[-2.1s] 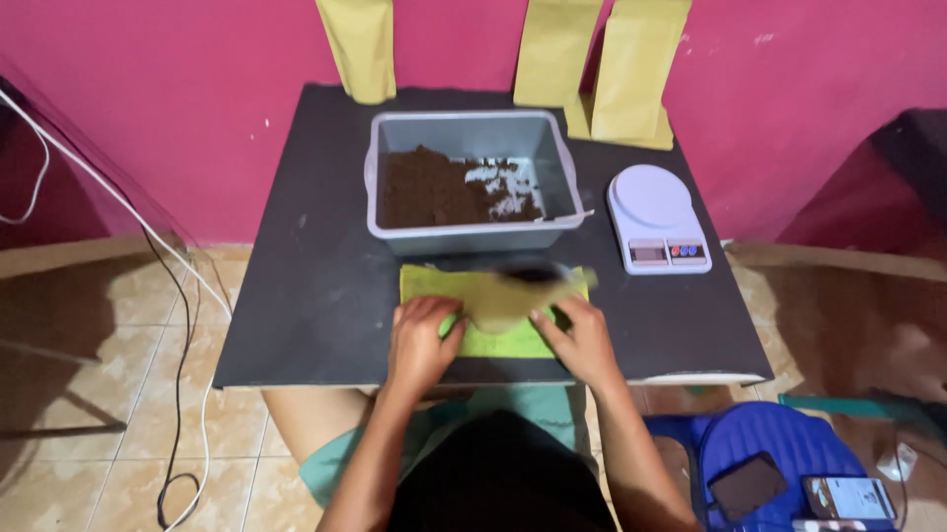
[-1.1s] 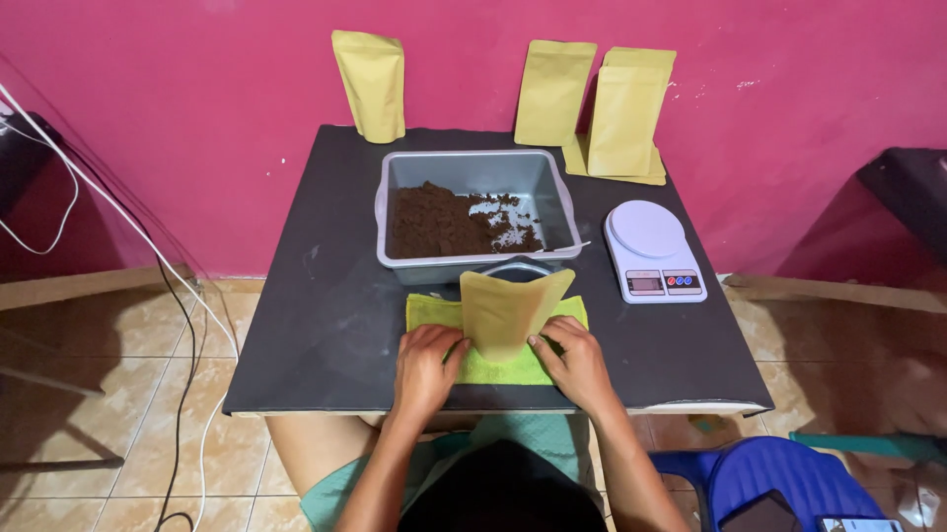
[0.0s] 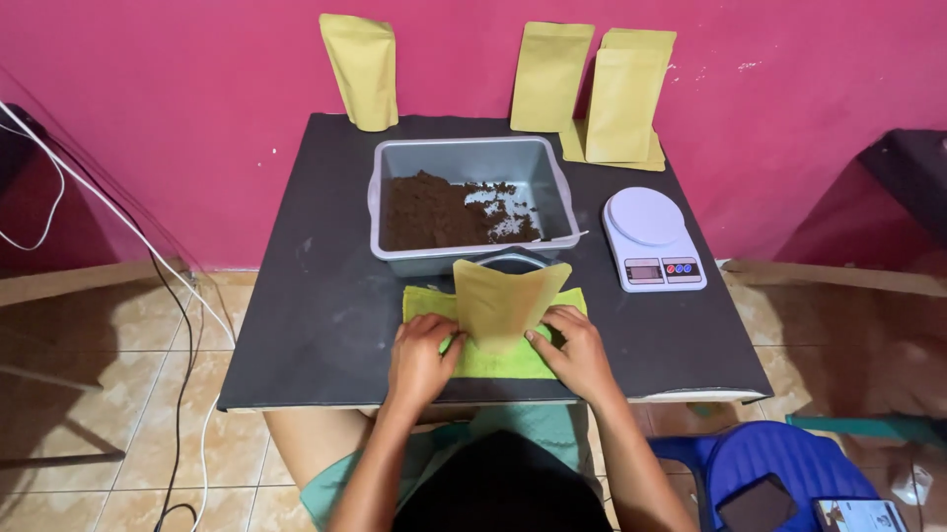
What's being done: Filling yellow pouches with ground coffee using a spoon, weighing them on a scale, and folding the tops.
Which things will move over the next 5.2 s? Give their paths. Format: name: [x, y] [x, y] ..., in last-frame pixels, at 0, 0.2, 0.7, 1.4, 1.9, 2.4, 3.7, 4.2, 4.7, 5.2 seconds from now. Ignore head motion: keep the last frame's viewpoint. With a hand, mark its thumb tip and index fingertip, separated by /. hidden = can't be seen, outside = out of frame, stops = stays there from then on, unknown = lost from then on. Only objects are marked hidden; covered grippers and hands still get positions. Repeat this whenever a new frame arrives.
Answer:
open yellow stand-up pouch: [503, 304] [503, 303] [501, 303] [522, 236] [506, 304] [508, 302] [506, 287] [504, 290] [570, 191] [508, 305]
left hand: [461, 340]/[460, 334] [462, 340]/[460, 336] [463, 339]/[460, 336] [463, 290]/[463, 290] [464, 345]/[461, 343] [466, 334]/[465, 334] [477, 291]/[462, 256] [467, 322]/[465, 314] [487, 257]/[485, 257] [495, 278]/[478, 237]
right hand: [532, 338]/[536, 330] [532, 338]/[534, 330] [533, 338]/[534, 331] [556, 284]/[559, 288] [534, 337]/[541, 335] [533, 329]/[533, 335] [541, 293]/[544, 265] [535, 322]/[532, 306] [583, 252]/[578, 251] [562, 271]/[562, 247]

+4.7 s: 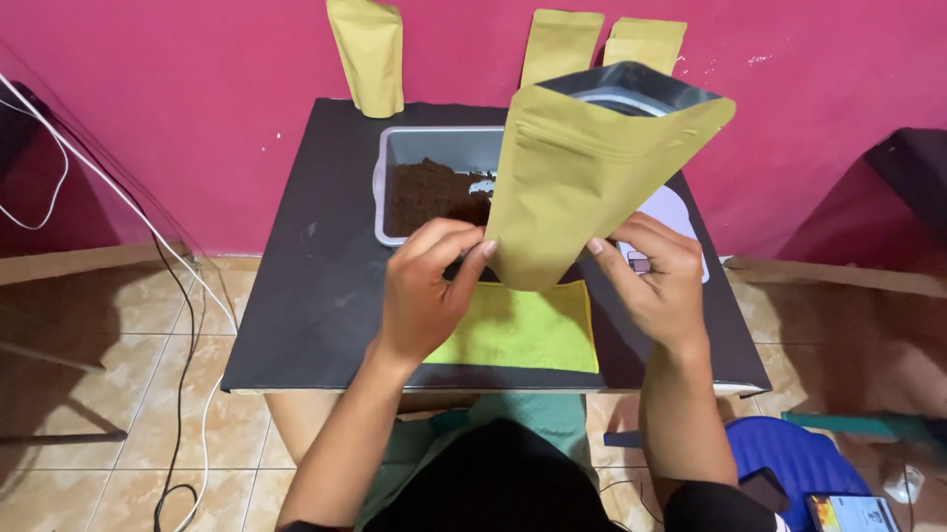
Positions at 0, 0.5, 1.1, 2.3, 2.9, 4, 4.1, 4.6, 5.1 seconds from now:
open yellow stand-up pouch: [580, 177] [513, 292] [506, 288] [576, 185] [507, 274] [583, 169] [582, 176] [503, 291] [500, 292]
left hand: [493, 243]/[491, 243] [501, 264]/[485, 222] [489, 341]/[465, 316] [490, 243]/[492, 242] [482, 294]/[467, 247] [487, 244]/[492, 243] [490, 249]/[491, 238] [496, 266]/[458, 207] [464, 316]/[468, 306]
right hand: [591, 240]/[586, 239] [569, 259]/[570, 235] [526, 325]/[532, 311] [583, 248]/[584, 244] [553, 284]/[554, 262] [588, 242]/[578, 245] [581, 250]/[576, 244] [565, 264]/[570, 232] [533, 329]/[531, 311]

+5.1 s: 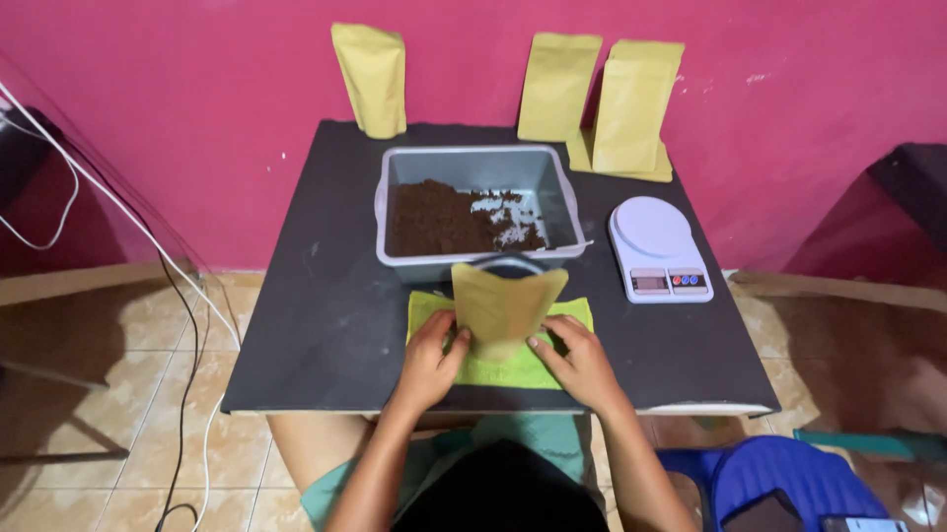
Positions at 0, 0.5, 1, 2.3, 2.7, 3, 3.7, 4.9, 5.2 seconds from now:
open yellow stand-up pouch: [503, 309] [506, 306] [557, 262] [512, 298] [507, 293] [476, 308] [436, 311] [445, 318] [447, 306]
left hand: [467, 333]/[471, 323] [464, 333]/[468, 327] [478, 282]/[479, 277] [475, 342]/[472, 323] [465, 334]/[463, 320] [453, 348]/[449, 341] [424, 349]/[423, 336] [422, 356]/[423, 342] [388, 331]/[388, 315]
right hand: [536, 345]/[534, 328] [531, 342]/[532, 345] [567, 293]/[568, 299] [526, 347]/[536, 312] [518, 343]/[529, 307] [513, 353]/[526, 316] [509, 355]/[520, 320] [533, 350]/[533, 333] [548, 313]/[549, 296]

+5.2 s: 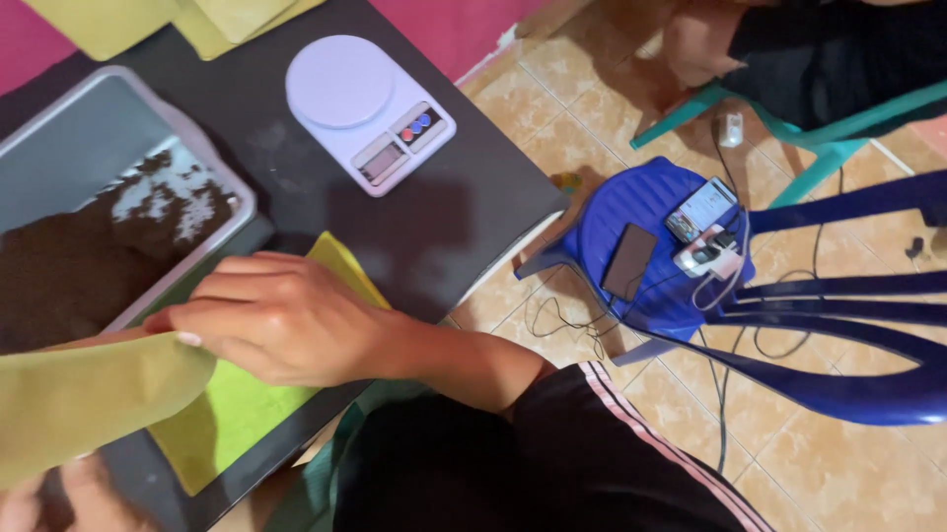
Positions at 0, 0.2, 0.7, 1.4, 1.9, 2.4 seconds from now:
open yellow stand-up pouch: [89, 396] [69, 406] [234, 310] [255, 291] [129, 263] [228, 296]
left hand: [92, 438]/[64, 430] [145, 424]/[118, 411] [231, 372]/[221, 363] [235, 356]/[238, 348] [86, 375]/[96, 374] [207, 354]/[189, 342]
right hand: [200, 332]/[170, 321] [232, 332]/[195, 320] [283, 322]/[292, 299] [295, 295]/[315, 308] [200, 285]/[199, 297] [275, 312]/[278, 294]

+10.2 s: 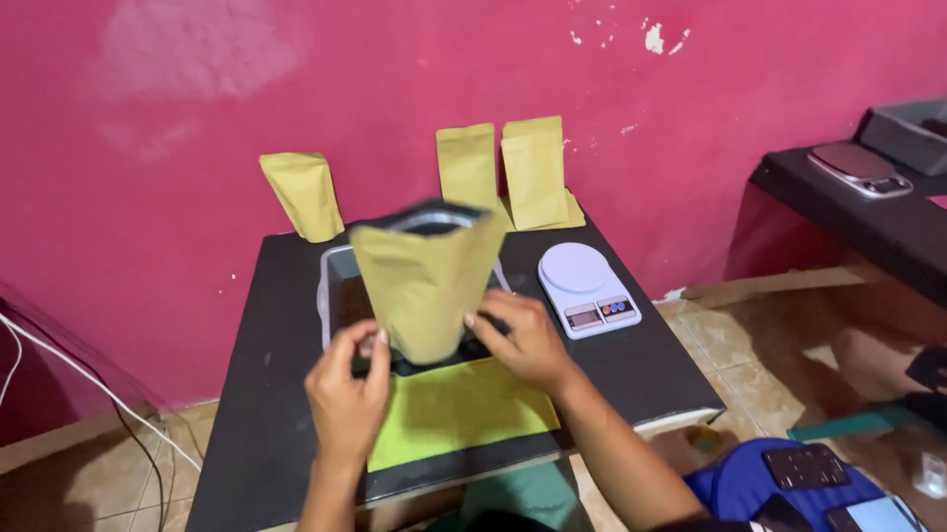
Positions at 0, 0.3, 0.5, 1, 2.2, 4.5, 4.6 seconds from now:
open yellow stand-up pouch: [426, 287] [431, 363] [428, 360] [433, 356] [457, 357] hidden [412, 346]
left hand: [381, 342]/[374, 328] [417, 411]/[407, 401] [401, 421]/[391, 406] [431, 398]/[424, 367] [418, 407]/[404, 379] unknown
right hand: [472, 320]/[472, 316] [475, 393]/[473, 376] [467, 393]/[462, 379] [461, 391]/[459, 374] [473, 386]/[473, 368] unknown

